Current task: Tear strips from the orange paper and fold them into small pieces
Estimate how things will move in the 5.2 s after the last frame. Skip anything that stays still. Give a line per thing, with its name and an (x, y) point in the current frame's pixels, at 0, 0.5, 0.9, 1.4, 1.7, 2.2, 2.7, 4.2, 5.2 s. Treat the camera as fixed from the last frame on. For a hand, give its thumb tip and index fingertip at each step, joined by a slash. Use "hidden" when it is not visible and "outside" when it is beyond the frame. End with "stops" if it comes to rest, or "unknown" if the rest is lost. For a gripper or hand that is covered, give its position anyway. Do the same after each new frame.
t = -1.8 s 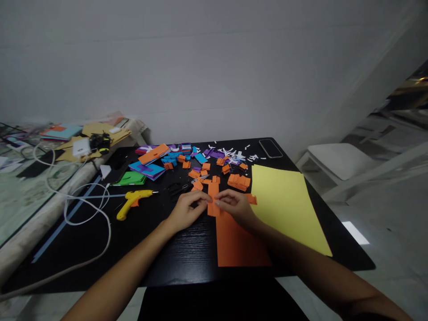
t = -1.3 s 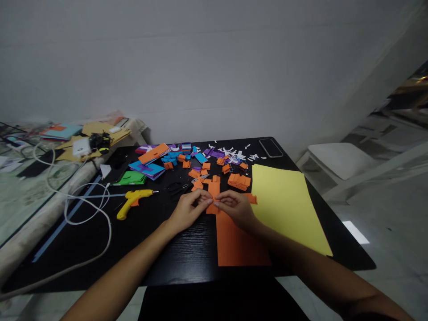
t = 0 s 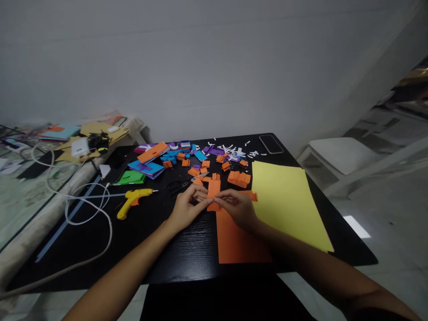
left hand: (213, 201)/(207, 194) (212, 202)/(209, 192) (212, 200)/(210, 200) (211, 198)/(209, 202) (211, 199)/(209, 202) (212, 199)/(207, 204) (211, 201)/(208, 194) (212, 201)/(211, 202) (212, 200)/(208, 196)

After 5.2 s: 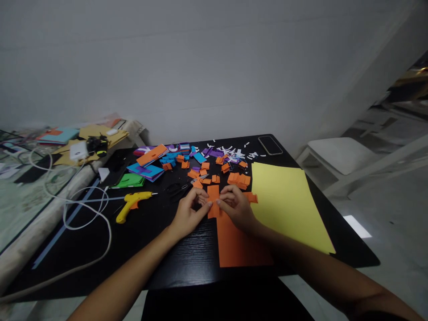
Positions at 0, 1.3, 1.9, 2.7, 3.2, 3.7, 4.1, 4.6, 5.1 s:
left hand: (212, 202)/(208, 199) (212, 202)/(206, 198) (210, 200)/(205, 196) (211, 202)/(209, 196) (211, 203)/(209, 206) (210, 200)/(206, 205) (212, 205)/(205, 211) (209, 203)/(205, 207) (208, 199)/(204, 204)
right hand: (216, 200)/(223, 195) (214, 202)/(215, 205) (214, 201)/(216, 203) (214, 201)/(216, 202) (213, 204)/(217, 205) (214, 202)/(219, 203) (212, 206)/(219, 208) (214, 203)/(219, 204) (215, 201)/(217, 201)

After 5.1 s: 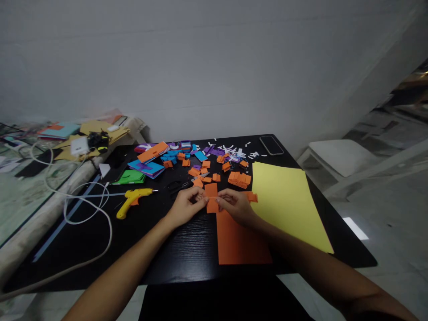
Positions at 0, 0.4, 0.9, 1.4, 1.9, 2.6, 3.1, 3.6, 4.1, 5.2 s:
left hand: (209, 198)/(205, 202) (210, 196)/(206, 199) (207, 197)/(210, 195) (212, 198)/(209, 200) (212, 200)/(209, 187) (216, 203)/(210, 192) (212, 198)/(212, 195) (213, 200)/(211, 196) (213, 199)/(212, 197) (212, 199)/(210, 200)

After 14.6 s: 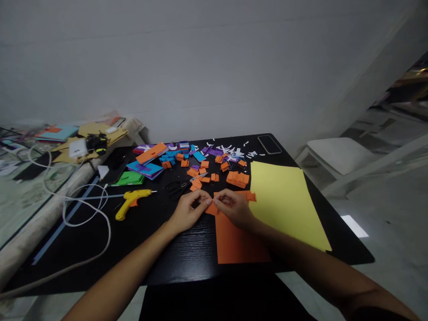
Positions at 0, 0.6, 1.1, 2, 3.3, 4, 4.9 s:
orange paper strip: (212, 207) (210, 205) (211, 208) (212, 203) (210, 197) (212, 202) (211, 195)
left hand: (212, 201)/(211, 202) (210, 197)/(208, 200) (211, 200)/(210, 203) (206, 195)/(205, 198) (204, 191)/(200, 193) (210, 197)/(205, 192) (212, 200)/(207, 190)
right hand: (212, 201)/(215, 202) (213, 199)/(217, 198) (212, 201)/(213, 203) (217, 202)/(211, 192) (210, 207)/(211, 198) (212, 202)/(214, 203) (214, 198)/(216, 193)

